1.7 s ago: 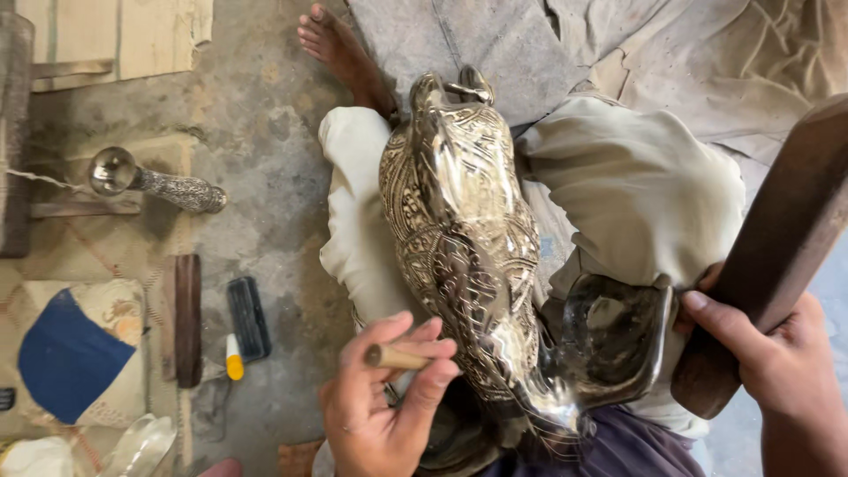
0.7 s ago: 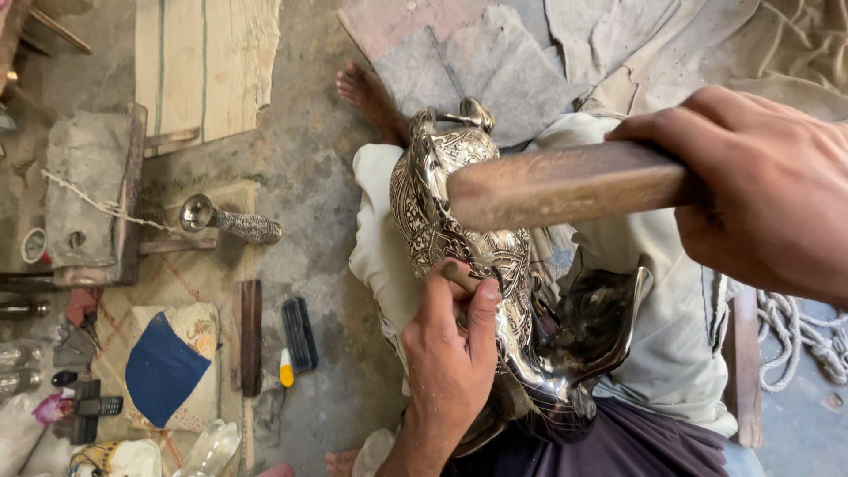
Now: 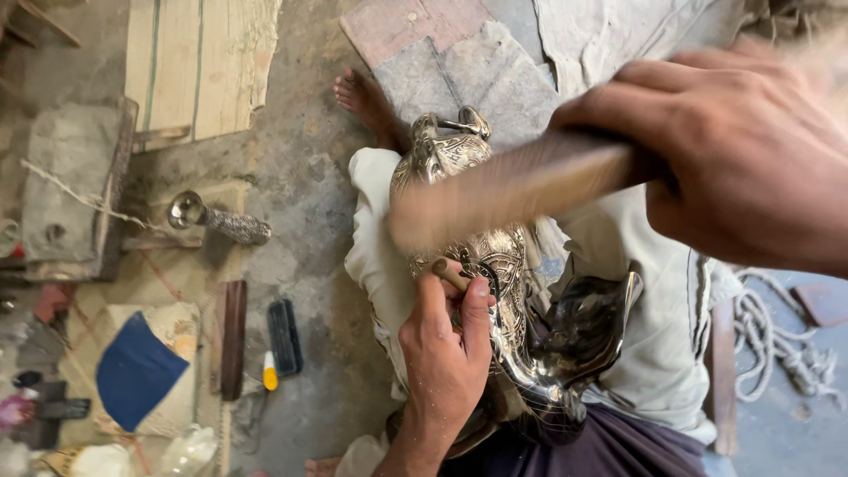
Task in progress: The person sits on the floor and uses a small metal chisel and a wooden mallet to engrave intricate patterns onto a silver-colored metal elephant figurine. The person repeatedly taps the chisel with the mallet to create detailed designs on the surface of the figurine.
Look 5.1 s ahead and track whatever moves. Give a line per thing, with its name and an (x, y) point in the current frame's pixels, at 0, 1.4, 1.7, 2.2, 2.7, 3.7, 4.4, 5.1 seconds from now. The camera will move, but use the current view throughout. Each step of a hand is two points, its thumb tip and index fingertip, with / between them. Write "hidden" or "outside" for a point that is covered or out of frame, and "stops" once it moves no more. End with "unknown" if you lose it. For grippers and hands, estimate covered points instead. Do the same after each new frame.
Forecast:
small metal chisel: (453, 276) (443, 272) (443, 267) (467, 273) (464, 267) (464, 258) (461, 267) (455, 258)
wooden mallet bar: (623, 159) (597, 156) (587, 172) (652, 155) (589, 157) (664, 53) (621, 151) (615, 95)
left hand: (482, 281)/(463, 273) (470, 276)/(454, 265) (467, 273)/(449, 272) (492, 283)/(468, 266) (487, 280)/(468, 267) (484, 274)/(463, 254) (481, 274)/(461, 249) (478, 274)/(457, 248)
right hand: (648, 162)/(583, 125) (632, 140)/(566, 113) (639, 159)/(572, 121) (687, 173)/(636, 107) (605, 172)/(563, 136) (670, 137)/(623, 114) (639, 140)/(604, 112) (630, 129)/(583, 100)

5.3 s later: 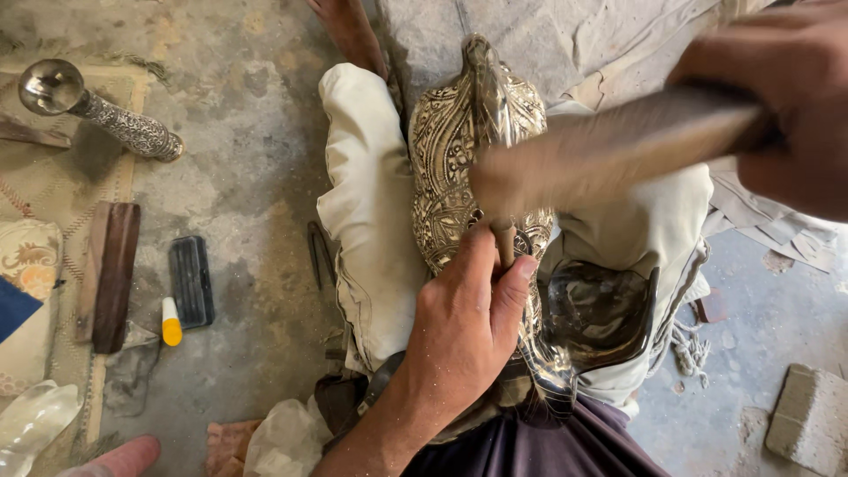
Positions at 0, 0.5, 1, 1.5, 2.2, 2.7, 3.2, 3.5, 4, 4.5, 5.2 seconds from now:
small metal chisel: (505, 245) (505, 252) (528, 286) (523, 277) (528, 279) (532, 280) (529, 298) (532, 284) (532, 286) (455, 272) (345, 252)
wooden mallet bar: (696, 126) (695, 161) (780, 184) (759, 175) (719, 220) (727, 179) (719, 214) (737, 192) (745, 195) (729, 253) (714, 249)
left hand: (529, 263)/(508, 231) (527, 267)/(506, 246) (556, 300)/(535, 271) (555, 295)/(533, 264) (557, 301)/(542, 273) (558, 304)/(541, 268) (553, 306)/(543, 269) (554, 306)/(540, 279) (555, 308)/(545, 279) (557, 317)/(543, 278) (376, 257)/(380, 252)
right hand: (724, 146)/(675, 105) (741, 170)/(683, 123) (809, 209)/(801, 120) (804, 219)/(733, 163) (779, 236)/(714, 189) (766, 236)/(691, 179) (760, 208)/(701, 167) (786, 234)/(715, 202) (784, 230)/(739, 177) (751, 240)/(730, 214) (671, 303)/(667, 287)

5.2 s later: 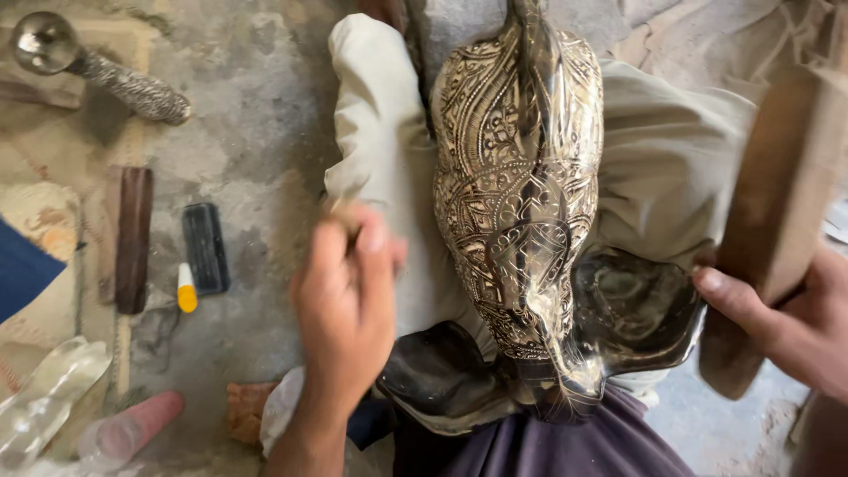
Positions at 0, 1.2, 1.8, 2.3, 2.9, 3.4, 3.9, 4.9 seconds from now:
small metal chisel: (344, 219) (456, 34) outside (465, 46) (435, 262) (504, 284) (565, 289) (556, 291)
wooden mallet bar: (768, 225) (777, 250) (781, 243) (720, 257) (718, 279) (713, 268) (731, 249) (747, 284)
silver engraved elephant figurine: (517, 212) (571, 204) (558, 171) (559, 199) (535, 192) stops
left hand: (377, 225)/(382, 220) (483, 21)/(478, 30) outside (482, 68)/(475, 51) (475, 275)/(447, 238) (533, 300)/(522, 263) (579, 310)/(583, 268) (548, 316)/(545, 287)
right hand: (709, 283)/(706, 265) (723, 283)/(713, 267) (712, 251)/(702, 252) (654, 276)/(658, 258) (660, 285)/(675, 286) (653, 290)/(667, 285) (671, 315)/(705, 267) (800, 274)/(751, 219)

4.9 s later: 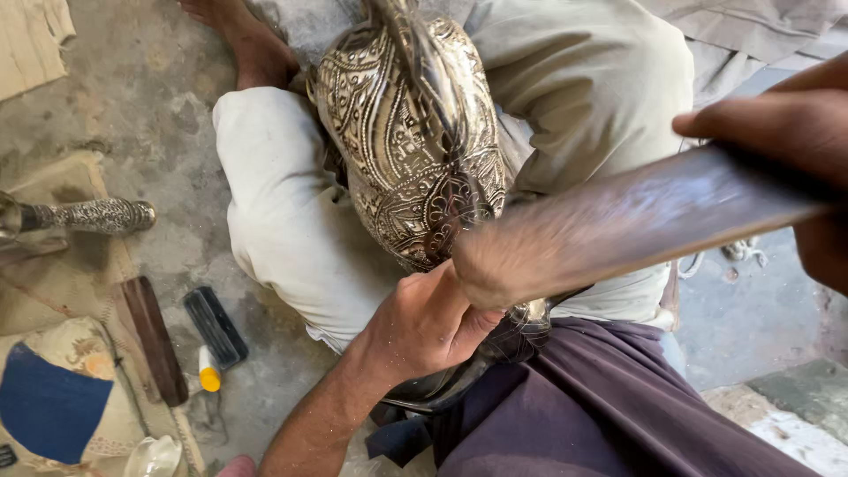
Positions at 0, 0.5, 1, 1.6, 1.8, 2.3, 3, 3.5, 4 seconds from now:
small metal chisel: (493, 289) (494, 288) (498, 284) (492, 287) (493, 284) (472, 288) (440, 293) (477, 304) hidden
wooden mallet bar: (702, 199) (786, 77) (778, 95) (724, 154) (731, 132) (683, 217) (719, 189) (745, 124) (661, 175)
left hand: (505, 308)/(486, 285) (513, 307)/(494, 279) (515, 309)/(497, 274) (513, 306)/(496, 279) (513, 305)/(500, 266) (511, 308)/(500, 283) (494, 294)/(476, 267) (510, 301)/(484, 280) (500, 301)/(486, 275)
right hand: (761, 165)/(680, 127) (744, 159)/(666, 123) (763, 168)/(686, 132) (751, 181)/(673, 133) (754, 188)/(689, 139) (761, 195)/(682, 136) (740, 195)/(708, 136) (653, 196)/(650, 124) (682, 180)/(655, 119)

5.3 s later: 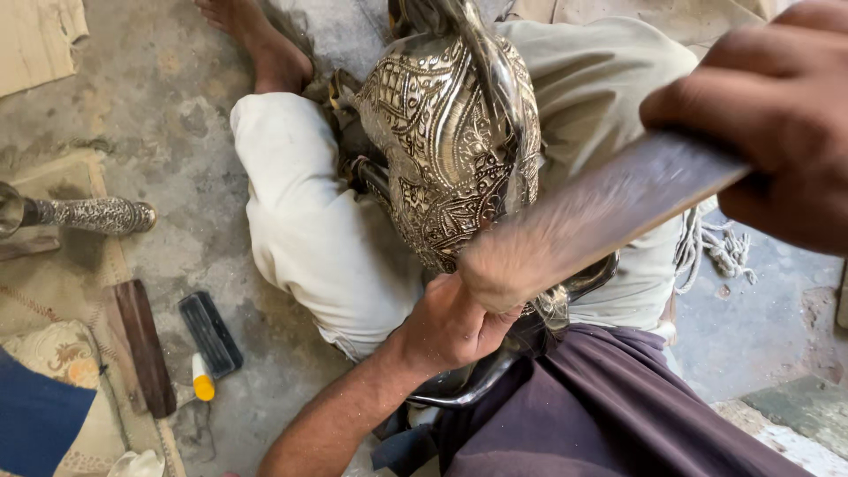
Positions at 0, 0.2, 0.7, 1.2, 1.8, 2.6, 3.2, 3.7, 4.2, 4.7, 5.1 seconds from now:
small metal chisel: hidden hidden hidden hidden (491, 287) (406, 277) (507, 312) (515, 290) hidden hidden hidden
wooden mallet bar: (662, 179) (657, 182) (661, 182) (644, 186) (657, 187) (697, 234) (727, 225) (743, 222) (743, 223) (691, 243) (642, 261)
left hand: (527, 295)/(518, 259) (526, 298)/(523, 270) (523, 300)/(516, 266) (528, 294)/(519, 264) (522, 297)/(515, 273) (450, 287)/(437, 270) (536, 312)/(521, 288) (537, 306)/(526, 287) (534, 296)/(525, 276) (538, 301)/(529, 280) (539, 308)/(533, 284)
right hand: (705, 179)/(682, 116) (690, 175)/(659, 112) (679, 163)/(663, 108) (677, 177)/(666, 121) (679, 195)/(663, 137) (710, 250)/(728, 187) (738, 274)/(763, 204) (766, 247)/(761, 171) (764, 231)/(746, 174) (707, 249)/(691, 203) (645, 260)/(651, 213)

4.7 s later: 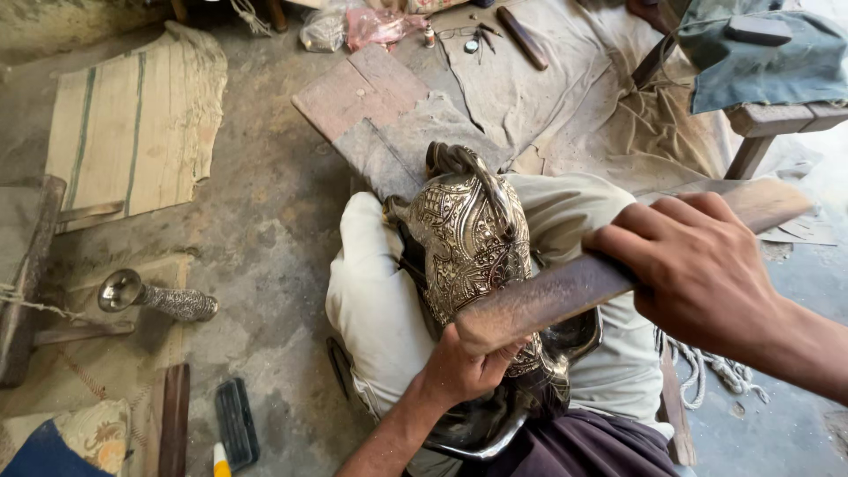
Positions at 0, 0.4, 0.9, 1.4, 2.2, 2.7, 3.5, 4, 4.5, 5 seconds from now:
small metal chisel: hidden hidden hidden hidden (504, 335) (487, 322) (460, 302) (496, 309) (498, 304) (499, 294)
wooden mallet bar: (616, 269) (587, 284) (596, 273) (611, 272) (628, 255) (637, 282) (665, 281) (660, 252) (609, 251) (648, 147)
left hand: (524, 338)/(515, 319) (524, 340)/(516, 316) (521, 339)/(515, 320) (525, 339)/(523, 323) (523, 346)/(522, 325) (520, 344)/(517, 321) (479, 307)/(467, 295) (520, 322)/(507, 306) (517, 316)/(506, 293) (517, 309)/(506, 290)
right hand: (629, 275)/(606, 240) (590, 285)/(583, 247) (614, 289)/(586, 248) (620, 286)/(593, 244) (612, 283)/(602, 256) (640, 286)/(626, 251) (695, 292)/(665, 235) (695, 261)/(656, 201) (651, 246)/(624, 186) (650, 223)/(635, 155)

